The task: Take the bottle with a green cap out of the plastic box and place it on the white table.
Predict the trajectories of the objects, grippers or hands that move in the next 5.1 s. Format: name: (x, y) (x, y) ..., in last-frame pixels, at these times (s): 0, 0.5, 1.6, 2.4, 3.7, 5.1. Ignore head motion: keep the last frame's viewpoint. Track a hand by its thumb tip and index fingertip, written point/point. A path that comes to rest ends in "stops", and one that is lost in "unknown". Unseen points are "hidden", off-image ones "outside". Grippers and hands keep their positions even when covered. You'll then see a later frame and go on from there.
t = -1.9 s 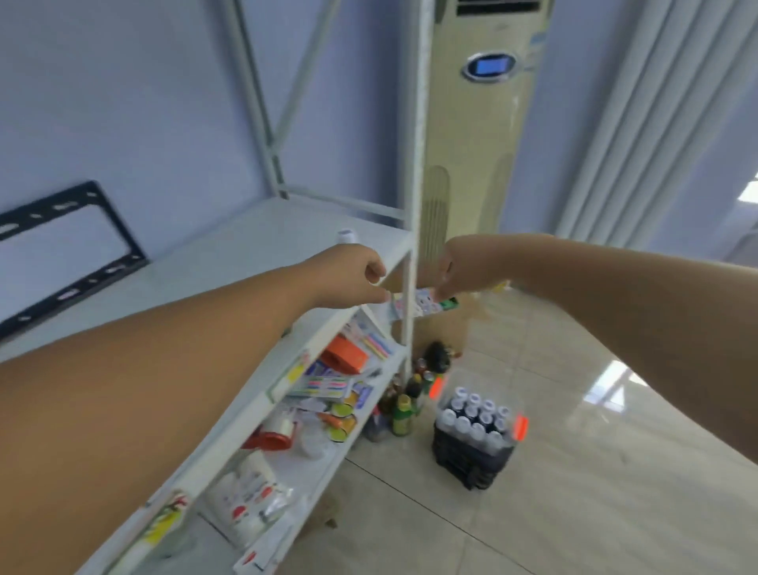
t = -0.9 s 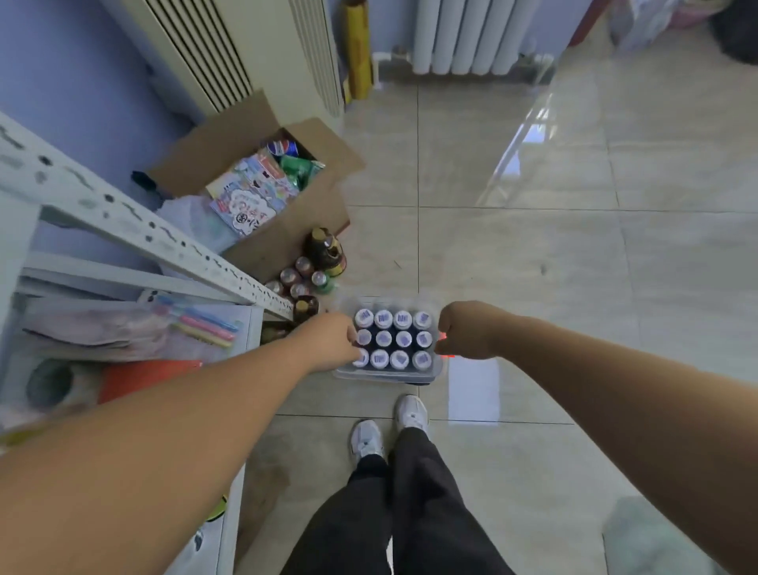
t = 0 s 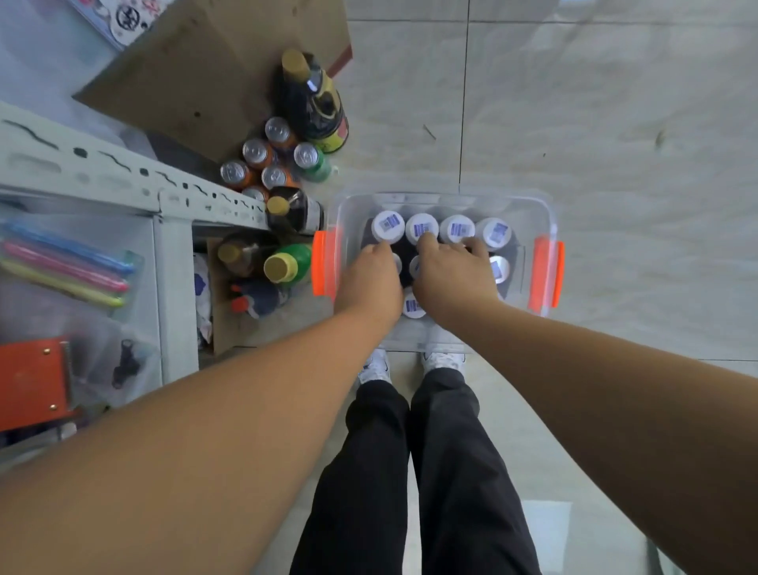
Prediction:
dark green bottle with silver cap: (394, 263) (407, 245) hidden hidden hidden hidden
dark green bottle with silver cap: (416, 267) (443, 256) hidden hidden hidden hidden
left hand: (385, 273)/(387, 256) (397, 257)/(400, 240) unknown
right hand: (433, 269)/(431, 256) (449, 265)/(457, 257) unknown

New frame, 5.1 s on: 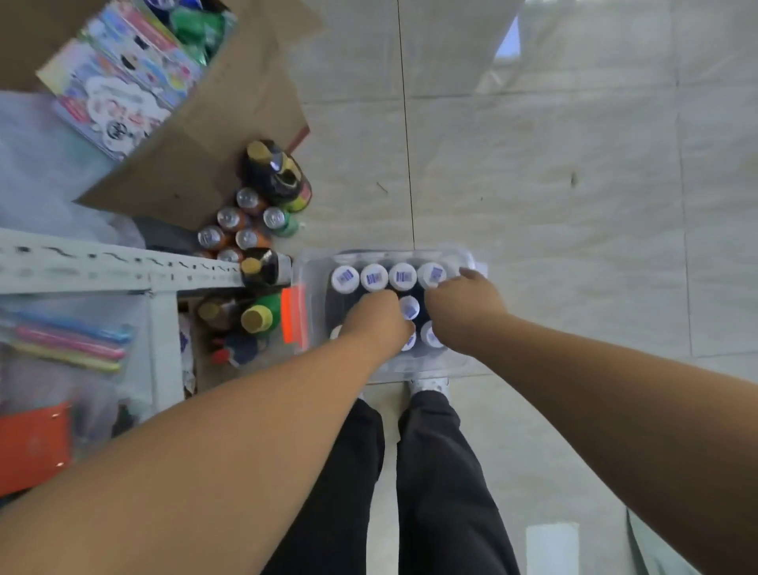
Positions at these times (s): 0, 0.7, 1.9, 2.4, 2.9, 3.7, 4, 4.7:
left hand: (402, 326)/(392, 324) (409, 310)/(402, 309) unknown

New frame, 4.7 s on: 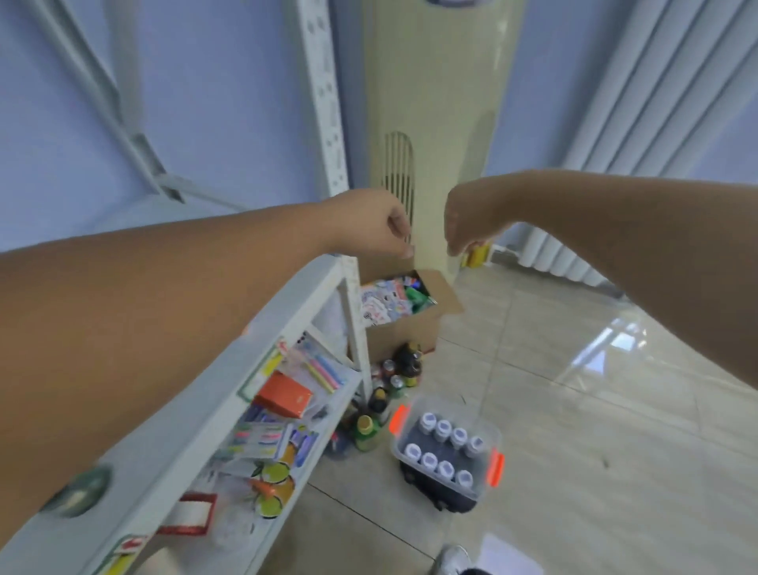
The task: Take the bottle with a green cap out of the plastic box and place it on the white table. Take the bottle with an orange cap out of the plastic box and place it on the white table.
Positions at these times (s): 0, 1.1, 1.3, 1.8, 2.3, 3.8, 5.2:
white bottle with blue and orange label: (412, 453) hidden hidden (462, 342) (439, 190) (118, 280) hidden
white bottle with blue and orange label: (429, 462) (429, 462) (427, 456) (500, 369) (531, 188) (180, 262) hidden
left hand: (414, 256)/(408, 244) (417, 458)/(415, 455) (418, 452)/(417, 450) (457, 344)/(453, 344) (434, 180)/(430, 184) (106, 283)/(95, 273) (441, 324)/(433, 326)
right hand: (455, 253)/(471, 250) (427, 459)/(432, 459) (429, 455)/(430, 456) (501, 366)/(506, 366) (537, 170)/(533, 177) (166, 255)/(180, 250) (529, 343)/(548, 349)

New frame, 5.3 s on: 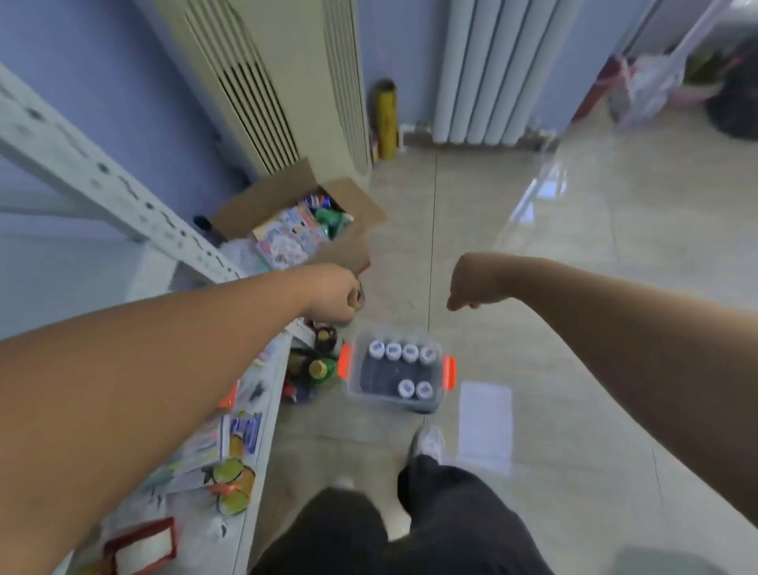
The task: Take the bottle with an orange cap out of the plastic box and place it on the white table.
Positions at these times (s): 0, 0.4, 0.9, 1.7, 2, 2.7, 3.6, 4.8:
white bottle with blue and orange label: (406, 389) (406, 389) (398, 348) (375, 231) outside hidden hidden outside
white bottle with blue and orange label: (424, 390) (424, 390) (428, 348) (438, 232) (456, 17) outside hidden outside
left hand: (347, 311)/(337, 315) (394, 366)/(387, 365) (411, 390)/(411, 386) (375, 229)/(378, 231) outside unknown
right hand: (449, 306)/(464, 306) (428, 368)/(430, 365) (424, 391)/(424, 385) (448, 228)/(461, 230) outside unknown

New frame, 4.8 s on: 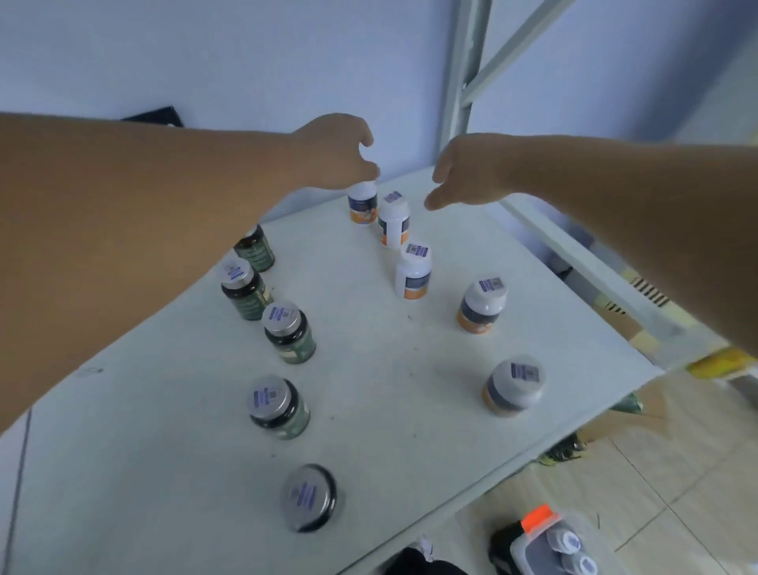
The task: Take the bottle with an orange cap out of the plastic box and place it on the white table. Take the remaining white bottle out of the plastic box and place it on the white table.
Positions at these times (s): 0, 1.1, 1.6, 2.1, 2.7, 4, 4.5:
white bottle with brown label: (569, 543) (569, 543) (572, 544) (575, 545) (620, 563) (638, 553) hidden
white bottle with brown label: (594, 568) (594, 568) (594, 568) (581, 559) outside outside hidden
left hand: (378, 166)/(367, 139) outside (618, 570)/(610, 560) (554, 549)/(566, 538) (616, 559)/(611, 550) (720, 564)/(643, 442) unknown
right hand: (423, 203)/(452, 187) outside outside outside/(587, 562) outside outside unknown

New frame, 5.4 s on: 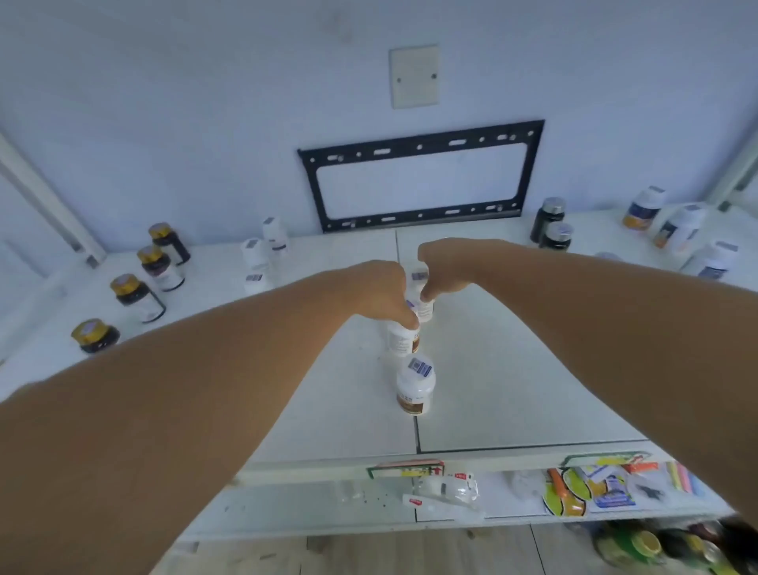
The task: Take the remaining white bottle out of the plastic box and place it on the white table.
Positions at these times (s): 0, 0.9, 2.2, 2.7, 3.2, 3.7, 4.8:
white bottle with brown label: (403, 333) hidden hidden hidden hidden hidden (642, 418)
white bottle with brown label: (419, 295) hidden hidden hidden hidden hidden (672, 375)
left hand: (415, 322)/(393, 311) outside outside outside outside outside outside
right hand: (422, 299)/(427, 269) outside outside outside outside outside outside

